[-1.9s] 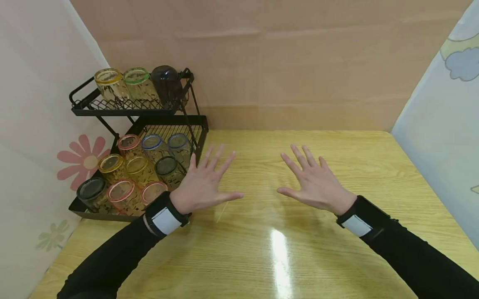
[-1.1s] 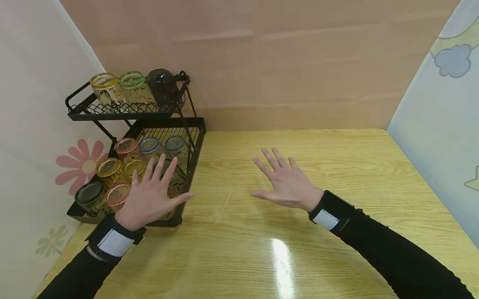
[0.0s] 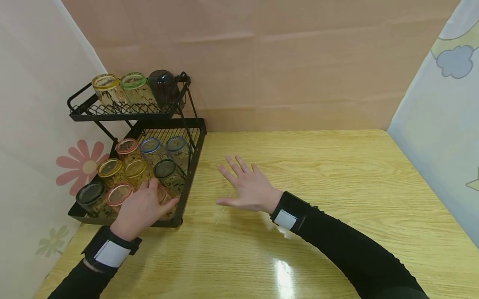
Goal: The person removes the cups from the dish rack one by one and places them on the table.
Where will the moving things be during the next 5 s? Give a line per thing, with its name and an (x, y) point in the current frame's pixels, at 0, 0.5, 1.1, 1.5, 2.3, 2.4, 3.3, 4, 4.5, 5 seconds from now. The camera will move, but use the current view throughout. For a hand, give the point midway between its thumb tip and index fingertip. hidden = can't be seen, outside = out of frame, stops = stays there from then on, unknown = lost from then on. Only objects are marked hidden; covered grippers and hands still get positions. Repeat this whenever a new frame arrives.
small pink glass cup: (162, 199) (157, 195) (169, 174) (198, 162) (239, 153) (242, 152) (252, 160) (250, 168) (253, 158) (256, 155)
left hand: (166, 195) (159, 185) (167, 173) (193, 154) (232, 146) (236, 146) (235, 158) (198, 169) (184, 157) (173, 146)
right hand: (220, 184) (210, 178) (206, 165) (221, 149) (253, 137) (256, 137) (262, 144) (247, 154) (247, 149) (249, 147)

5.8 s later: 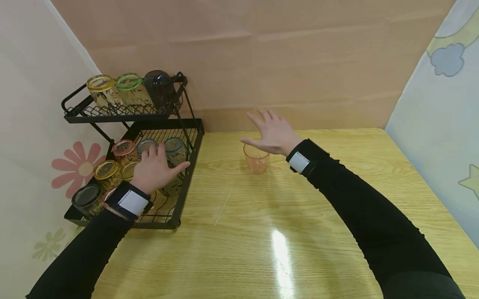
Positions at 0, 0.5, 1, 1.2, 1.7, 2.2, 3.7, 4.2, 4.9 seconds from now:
smoky gray glass cup: (171, 180) (173, 178) (172, 175) (173, 175) (170, 171) (165, 166) (219, 158) (223, 158) (243, 178)
left hand: (175, 155) (175, 161) (174, 165) (175, 165) (171, 162) (162, 155) (208, 148) (214, 148) (211, 171)
right hand: (248, 126) (242, 127) (234, 139) (228, 144) (218, 155) (211, 162) (230, 134) (232, 139) (242, 161)

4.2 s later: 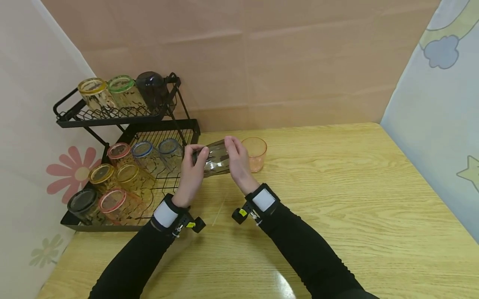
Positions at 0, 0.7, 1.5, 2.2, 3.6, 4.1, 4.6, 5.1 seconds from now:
smoky gray glass cup: (214, 158) (235, 178) (275, 176) (286, 156) (289, 149) stops
left hand: (208, 148) (207, 172) (179, 156) (167, 143) (177, 137) (182, 139) stops
right hand: (227, 139) (237, 161) (268, 165) (281, 147) (272, 120) (257, 136) (240, 149) (221, 154)

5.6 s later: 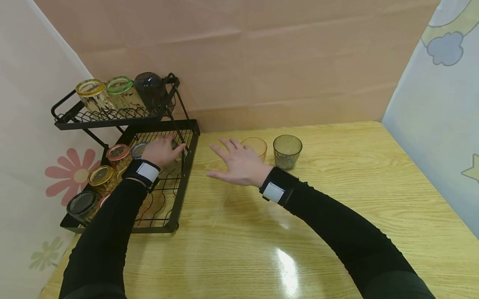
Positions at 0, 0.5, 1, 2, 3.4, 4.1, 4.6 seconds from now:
pale blue glass cup: (173, 153) (168, 151) (164, 151) (185, 160) (246, 172) (300, 173) (318, 158)
left hand: (180, 140) (173, 134) (167, 134) (173, 147) (201, 169) (179, 171) (149, 156)
right hand: (211, 159) (203, 163) (201, 165) (204, 146) (247, 157) (293, 166) (315, 151)

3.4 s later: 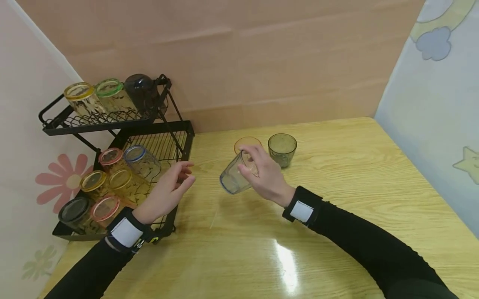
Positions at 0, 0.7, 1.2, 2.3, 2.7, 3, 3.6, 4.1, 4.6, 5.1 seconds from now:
pale blue glass cup: (238, 174) (292, 173) (309, 157) (311, 147) stops
large pink glass cup: (110, 212) (110, 212) (110, 212) (110, 212) (110, 212) (111, 213) (113, 216) (114, 212) (112, 207) (112, 193)
left hand: (196, 171) (173, 173) (142, 159) (117, 161) (118, 176) (122, 188) (123, 198) (124, 206) (121, 203) (111, 193)
right hand: (241, 157) (288, 165) (310, 149) (309, 126) (305, 116) (301, 110) (281, 117) (255, 129) (244, 142) (234, 152)

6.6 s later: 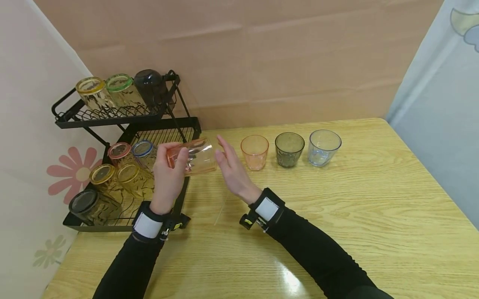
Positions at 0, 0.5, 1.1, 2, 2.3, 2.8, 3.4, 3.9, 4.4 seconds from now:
large pink glass cup: (192, 158) (212, 159) (223, 165) (294, 177) (315, 175) (350, 161) (356, 150) stops
left hand: (185, 147) (206, 151) (218, 168) (187, 172) (171, 164) (149, 160) (129, 156) (120, 150) (125, 150)
right hand: (219, 141) (224, 141) (230, 147) (291, 167) (313, 166) (352, 150) (355, 140) (353, 140) (351, 117)

